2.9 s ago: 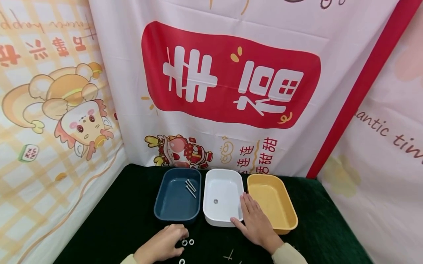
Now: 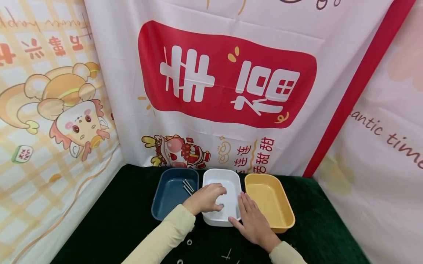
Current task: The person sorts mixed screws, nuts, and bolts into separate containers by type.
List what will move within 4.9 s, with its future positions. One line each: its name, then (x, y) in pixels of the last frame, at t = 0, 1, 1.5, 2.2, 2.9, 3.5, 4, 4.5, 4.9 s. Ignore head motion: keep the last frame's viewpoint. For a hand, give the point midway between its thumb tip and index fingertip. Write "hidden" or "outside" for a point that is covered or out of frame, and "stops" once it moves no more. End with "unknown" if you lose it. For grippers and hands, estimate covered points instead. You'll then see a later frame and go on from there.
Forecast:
silver hex nut: (180, 262) (180, 262) (180, 262) (180, 262) (180, 261) (180, 262) (184, 256) (196, 233) (205, 216)
left hand: (220, 201) (206, 207) (197, 217) (188, 247) (181, 263) (181, 263) (185, 258) (195, 236) (206, 218)

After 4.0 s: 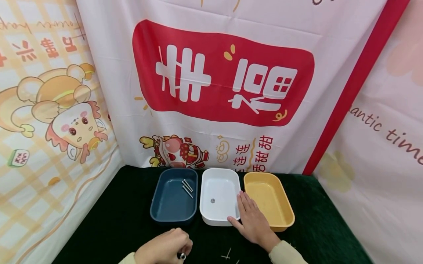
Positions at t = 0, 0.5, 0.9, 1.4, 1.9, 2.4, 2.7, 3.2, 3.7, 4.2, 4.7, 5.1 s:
silver hex nut: (182, 256) (194, 233) (204, 216) (212, 204) (219, 202) (220, 206) stops
left hand: (183, 258) (194, 236) (204, 218) (212, 206) (218, 199) (211, 197) (206, 203) (198, 219) (190, 233) (185, 244) stops

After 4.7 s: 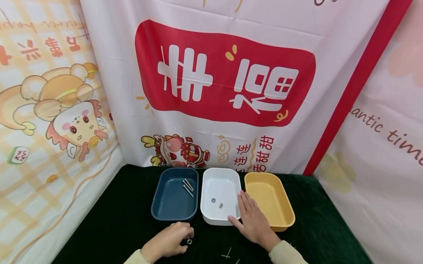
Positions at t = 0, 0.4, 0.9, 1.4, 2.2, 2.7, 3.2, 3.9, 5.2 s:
silver hex nut: (189, 241) (189, 242) (190, 245) (197, 230) (211, 201) (218, 191) (220, 194) stops
left hand: (187, 244) (187, 244) (188, 247) (196, 233) (210, 203) (216, 195) (219, 188) (213, 190) (217, 248)

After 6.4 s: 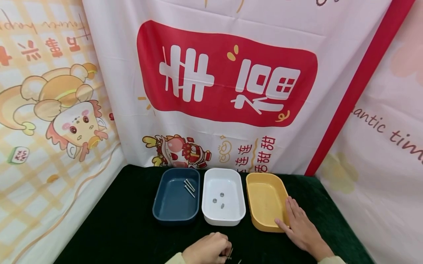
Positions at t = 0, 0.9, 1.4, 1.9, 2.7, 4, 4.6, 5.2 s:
short thin screw: (229, 257) (226, 247) (230, 231) (242, 219) (259, 204) (258, 208) stops
left hand: (224, 259) (221, 248) (225, 232) (236, 219) (252, 204) (238, 207) (227, 235) (225, 252)

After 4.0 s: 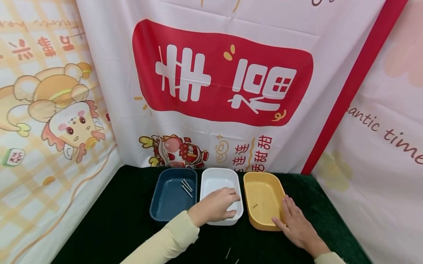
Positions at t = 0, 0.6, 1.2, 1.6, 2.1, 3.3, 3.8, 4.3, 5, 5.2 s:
long thin screw: (228, 253) (228, 253) (228, 253) (228, 252) (229, 251) (232, 235) (242, 216) (253, 206) (266, 204) (262, 209)
left hand: (235, 206) (225, 236) (223, 252) (225, 257) (224, 256) (224, 236) (233, 217) (244, 206) (257, 205) (256, 204)

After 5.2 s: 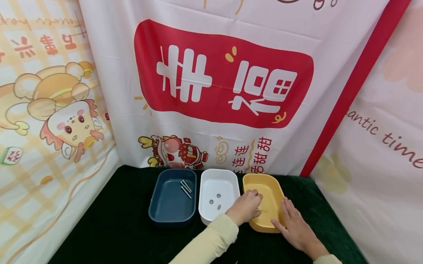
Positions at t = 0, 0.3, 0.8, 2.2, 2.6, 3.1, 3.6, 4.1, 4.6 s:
small thin screw: (237, 262) (237, 262) (237, 262) (237, 262) (236, 262) (236, 261) (235, 259) (235, 257) (239, 241)
left hand: (256, 206) (251, 201) (246, 202) (231, 259) outside outside outside (229, 260) (232, 243)

